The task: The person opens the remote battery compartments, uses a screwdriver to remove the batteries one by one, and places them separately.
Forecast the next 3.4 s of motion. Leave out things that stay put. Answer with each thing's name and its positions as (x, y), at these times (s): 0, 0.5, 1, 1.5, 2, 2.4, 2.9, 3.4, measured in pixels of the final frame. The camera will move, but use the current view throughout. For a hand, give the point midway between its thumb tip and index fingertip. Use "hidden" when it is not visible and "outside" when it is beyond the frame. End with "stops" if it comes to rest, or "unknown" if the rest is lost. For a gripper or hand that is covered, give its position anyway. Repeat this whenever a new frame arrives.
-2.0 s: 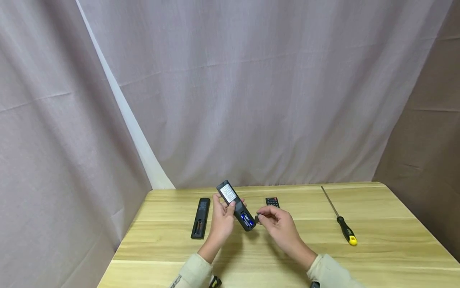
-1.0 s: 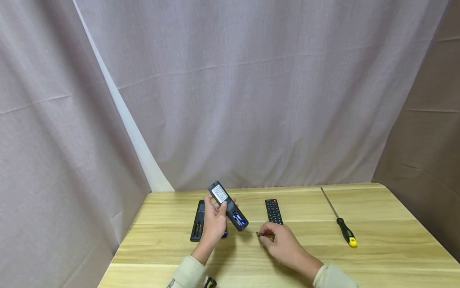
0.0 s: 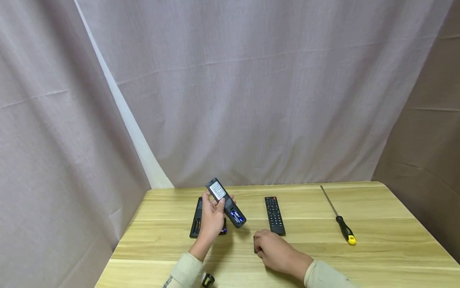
black battery cover with round sticker: (255, 245) (255, 244) (255, 237) (255, 232) (256, 227) stops
right hand: (266, 253) (267, 253) (268, 244) (269, 238) (271, 234) (269, 234) (268, 231) (280, 227)

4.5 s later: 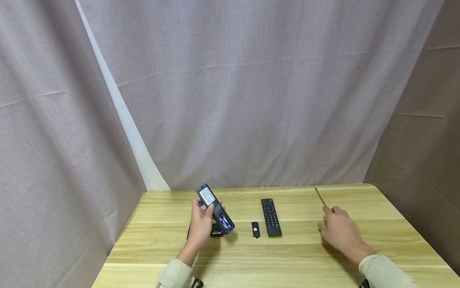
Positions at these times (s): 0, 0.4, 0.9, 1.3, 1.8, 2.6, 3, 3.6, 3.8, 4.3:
black remote with white label: (216, 209) (215, 207) (215, 207) (215, 204) (214, 203) (214, 194) (212, 191) (212, 191) (212, 192) (216, 192)
screwdriver with black and yellow handle: (332, 218) (332, 218) (331, 218) (324, 219) (309, 216) (286, 224) (280, 227) (276, 228) (275, 229) (270, 228)
blue and silver battery: (224, 223) (224, 223) (224, 221) (224, 218) (224, 216) (225, 205) stops
blue and silver battery: (226, 221) (226, 220) (226, 219) (227, 216) (226, 214) (227, 202) stops
left hand: (218, 200) (217, 199) (219, 199) (220, 196) (218, 195) (215, 187) (214, 185) (214, 185) (216, 186) (221, 185)
right hand: (328, 215) (336, 223) (342, 226) (337, 227) (319, 220) (297, 226) (290, 228) (285, 229) (285, 229) (281, 227)

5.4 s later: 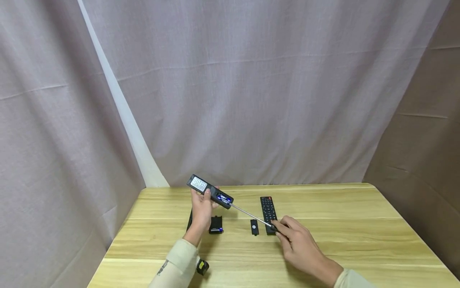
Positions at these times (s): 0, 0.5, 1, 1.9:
blue and silver battery: (224, 200) (224, 200) (224, 202) (251, 237)
left hand: (214, 185) (212, 186) (215, 187) (223, 184)

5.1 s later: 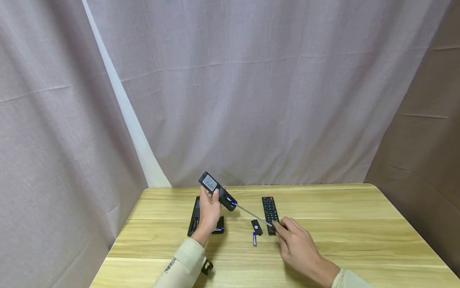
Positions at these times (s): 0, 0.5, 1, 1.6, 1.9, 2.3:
blue and silver battery: (231, 201) (230, 198) (230, 198) (231, 197) (231, 196) (248, 227)

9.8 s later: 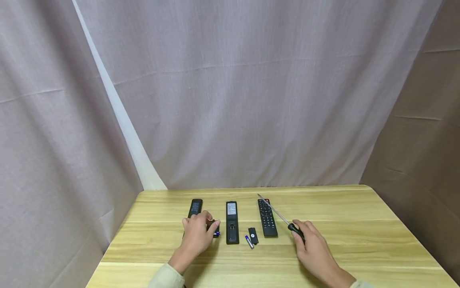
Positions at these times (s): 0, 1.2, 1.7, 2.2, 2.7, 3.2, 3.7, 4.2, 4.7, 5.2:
screwdriver with black and yellow handle: (290, 226) (299, 235) (298, 239) (303, 232) (313, 227) (324, 222) stops
right hand: (298, 225) (310, 241) (308, 246) (314, 239) (322, 233) (334, 229) (335, 226) stops

